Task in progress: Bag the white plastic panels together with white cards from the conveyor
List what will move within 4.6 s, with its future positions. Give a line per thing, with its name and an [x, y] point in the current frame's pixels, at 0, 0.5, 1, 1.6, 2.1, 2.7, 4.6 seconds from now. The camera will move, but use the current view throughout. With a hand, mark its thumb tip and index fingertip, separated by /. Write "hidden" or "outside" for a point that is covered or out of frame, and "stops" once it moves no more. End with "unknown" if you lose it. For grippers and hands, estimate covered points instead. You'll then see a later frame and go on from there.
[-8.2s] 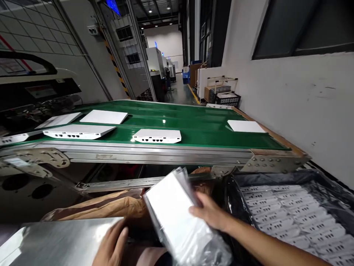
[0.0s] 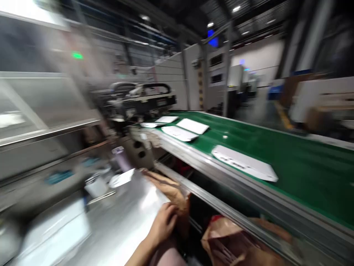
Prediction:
white plastic panel: hidden hidden [162, 222] outside outside [103, 232] [132, 207]
left hand: [175, 216]/[180, 211] [146, 254]/[155, 240] [117, 233]/[145, 226] outside/[115, 248] outside/[108, 241] [86, 254]/[103, 231] [60, 247]/[57, 249]

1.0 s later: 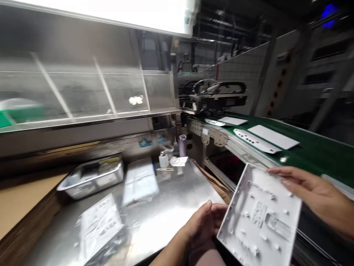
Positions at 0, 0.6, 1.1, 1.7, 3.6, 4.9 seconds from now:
white plastic panel: [261, 218] [184, 226] [183, 220] [188, 195] [202, 187] [193, 191]
left hand: [211, 202]/[230, 211] [167, 209]/[196, 212] [167, 206]/[190, 203] [180, 203]/[184, 194] [148, 188]/[145, 188] [194, 197]/[188, 184]
right hand: [269, 183]/[259, 173] [209, 206]/[205, 196] unknown

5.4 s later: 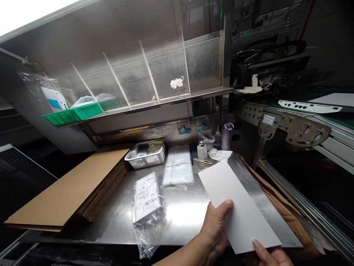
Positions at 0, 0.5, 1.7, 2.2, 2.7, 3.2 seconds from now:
white plastic panel: [238, 207] [237, 210] hidden hidden hidden [196, 185]
left hand: [231, 203]/[226, 190] [216, 199]/[228, 195] [220, 208]/[224, 207] [181, 181]/[179, 179] [179, 175]/[177, 173] [175, 159]/[173, 162]

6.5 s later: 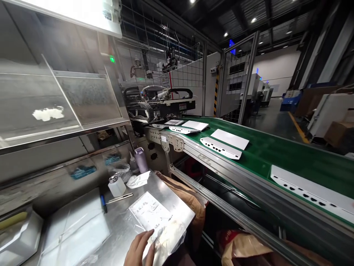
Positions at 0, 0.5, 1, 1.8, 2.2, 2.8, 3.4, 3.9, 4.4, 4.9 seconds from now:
white plastic panel: [315, 196] [248, 221] [162, 253] [162, 225] [155, 239] [166, 239] [168, 225] [146, 233] [116, 244] [97, 248]
clear plastic bag: [75, 233] [75, 233] [75, 233] [75, 233] [75, 233] [75, 233] [82, 238] [80, 237] [77, 243] [72, 247]

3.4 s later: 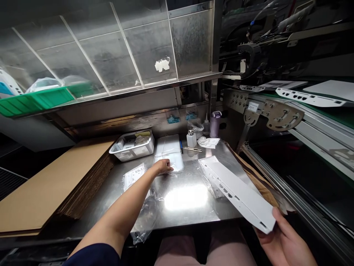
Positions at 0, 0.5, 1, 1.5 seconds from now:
white plastic panel: [239, 194] [218, 185] [196, 176] [181, 169]
left hand: [171, 167]/[169, 166] [170, 165]/[168, 163] [168, 162]/[166, 160] [165, 155]/[163, 155]

